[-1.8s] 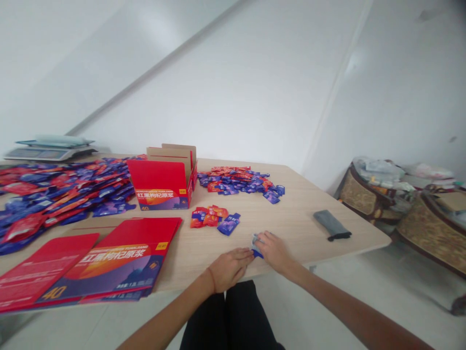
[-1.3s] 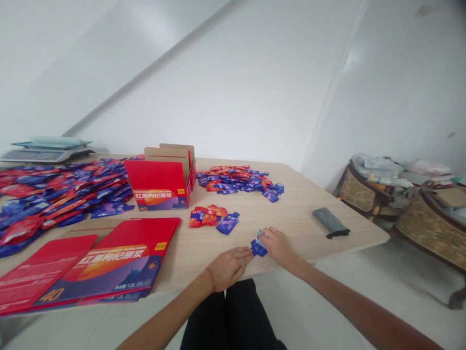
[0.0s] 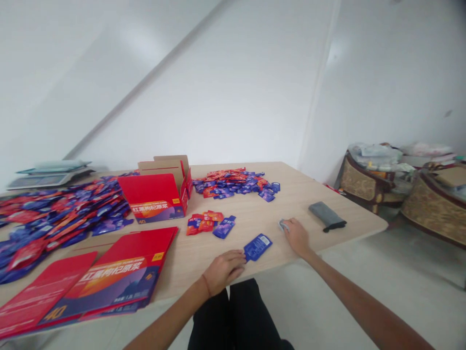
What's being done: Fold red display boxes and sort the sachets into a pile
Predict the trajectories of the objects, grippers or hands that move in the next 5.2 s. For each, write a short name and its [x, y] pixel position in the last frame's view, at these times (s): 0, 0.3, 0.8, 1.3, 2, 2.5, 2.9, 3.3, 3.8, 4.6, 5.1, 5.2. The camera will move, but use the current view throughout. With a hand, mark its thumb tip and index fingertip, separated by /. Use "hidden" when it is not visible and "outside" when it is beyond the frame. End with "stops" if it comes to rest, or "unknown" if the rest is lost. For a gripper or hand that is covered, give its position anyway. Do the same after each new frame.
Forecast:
small grey-white wiping cloth: [282, 225] [282, 224] [282, 223] [282, 223] [282, 223] [244, 241] [254, 228] [245, 235] [245, 238] [257, 226] [289, 220] [293, 221]
blue-purple sachet: [258, 247] [256, 248] [256, 238] [252, 239] [253, 238] [255, 234] [252, 241] [247, 243] [248, 245] [252, 240] stops
left hand: [243, 270]/[248, 263] [252, 260]/[250, 251] [246, 248]/[246, 248] [240, 238]/[240, 241] [243, 261]/[249, 258] [243, 261]/[250, 261] [244, 262]/[250, 261] [243, 261]/[250, 260] [243, 261]/[250, 260] [243, 262]/[250, 259] [239, 255]/[248, 256] [242, 244]/[250, 245]
right hand: [287, 228]/[282, 224] [286, 227]/[282, 223] [287, 227]/[282, 223] [287, 227]/[282, 223] [283, 225]/[279, 222] [246, 247]/[245, 247] [257, 232]/[254, 232] [249, 238]/[246, 238] [248, 244]/[246, 244] [260, 228]/[258, 231] [293, 222]/[288, 220] [297, 224]/[292, 222]

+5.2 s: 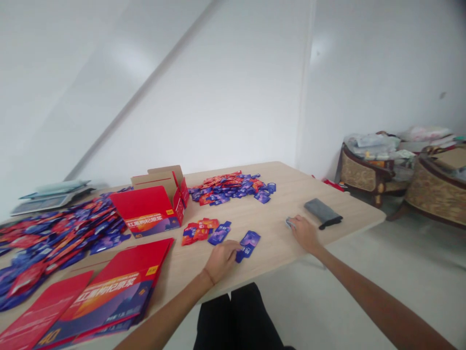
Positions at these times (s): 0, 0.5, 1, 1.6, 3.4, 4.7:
blue-purple sachet: [248, 244] [255, 236] [254, 232] [227, 226] hidden [225, 233]
left hand: [236, 251]/[244, 251] [257, 241]/[253, 236] [255, 236]/[257, 233] [226, 227]/[229, 226] unknown

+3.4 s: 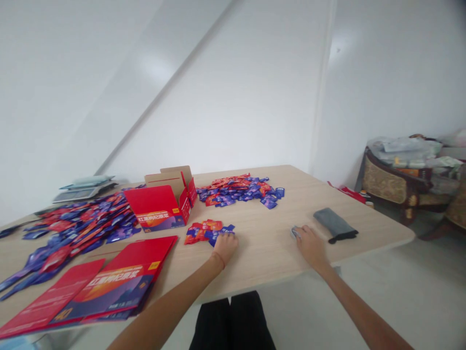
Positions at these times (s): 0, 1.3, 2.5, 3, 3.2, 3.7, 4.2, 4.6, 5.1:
small grey-white wiping cloth: [294, 231] [295, 232] [294, 230] [295, 231] [295, 231] [295, 232] [293, 232] [256, 243] [251, 253]
blue-purple sachet: [269, 202] [269, 202] [272, 201] [266, 234] [263, 254] [263, 254] [255, 255] [253, 259] [251, 264]
right hand: [300, 237]/[296, 232] [300, 236]/[296, 232] [299, 235]/[295, 231] [299, 236]/[295, 231] [299, 236]/[296, 232] [299, 236]/[296, 232] [296, 234]/[295, 233] [259, 245]/[255, 244] [254, 259]/[254, 260]

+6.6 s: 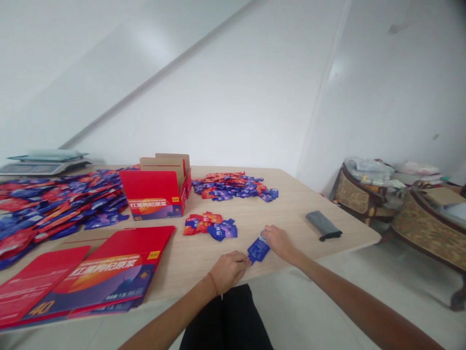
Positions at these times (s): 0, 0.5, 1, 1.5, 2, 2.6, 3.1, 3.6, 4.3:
small grey-white wiping cloth: [263, 236] [285, 229] [285, 228] [285, 228] [285, 228] [281, 229] [250, 246] [247, 244] [252, 234]
blue-purple sachet: [258, 250] [260, 248] [256, 254] [253, 243] [254, 247] [253, 247] [248, 254] [247, 253] [250, 249]
left hand: [246, 269]/[254, 269] [247, 269]/[254, 268] [252, 282]/[246, 279] [244, 248]/[241, 255] [239, 257]/[239, 259] [240, 271]/[247, 268] stops
right hand: [266, 237]/[265, 241] [289, 231]/[284, 229] [289, 233]/[285, 229] [289, 233]/[285, 229] [289, 233]/[285, 229] [285, 232]/[280, 231] [253, 250]/[249, 248] [251, 250]/[250, 250] [255, 238]/[250, 236]

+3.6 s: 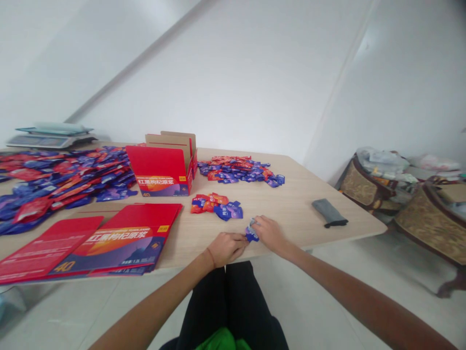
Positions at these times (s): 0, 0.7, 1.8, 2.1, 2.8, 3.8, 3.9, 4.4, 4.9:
small grey-white wiping cloth: [252, 225] [258, 216] [253, 224] [258, 220] [289, 211] [293, 213] stops
blue-purple sachet: [252, 233] [255, 230] [252, 234] [255, 231] [261, 228] [268, 222] [267, 222] [232, 193] [223, 194]
left hand: [245, 248]/[251, 248] [245, 248]/[252, 248] [245, 249]/[252, 248] [244, 249]/[251, 249] [244, 247]/[251, 247] [263, 231]/[262, 218] [262, 230]/[263, 217] [230, 200]/[232, 185] [219, 199]/[223, 187]
right hand: [255, 230]/[254, 231] [260, 220]/[255, 218] [256, 229]/[254, 229] [262, 225]/[258, 224] [291, 212]/[287, 210] [297, 217]/[293, 214] stops

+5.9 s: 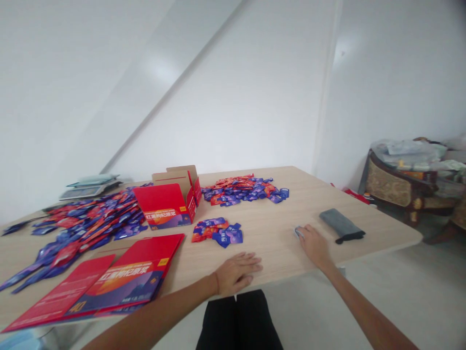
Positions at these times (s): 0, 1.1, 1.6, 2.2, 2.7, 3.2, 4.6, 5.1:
left hand: [251, 282]/[263, 270] [250, 283]/[263, 270] [251, 283]/[263, 270] [250, 283]/[263, 270] [249, 283]/[263, 270] [250, 283]/[262, 270] [232, 203]/[230, 201] [237, 200]/[236, 203]

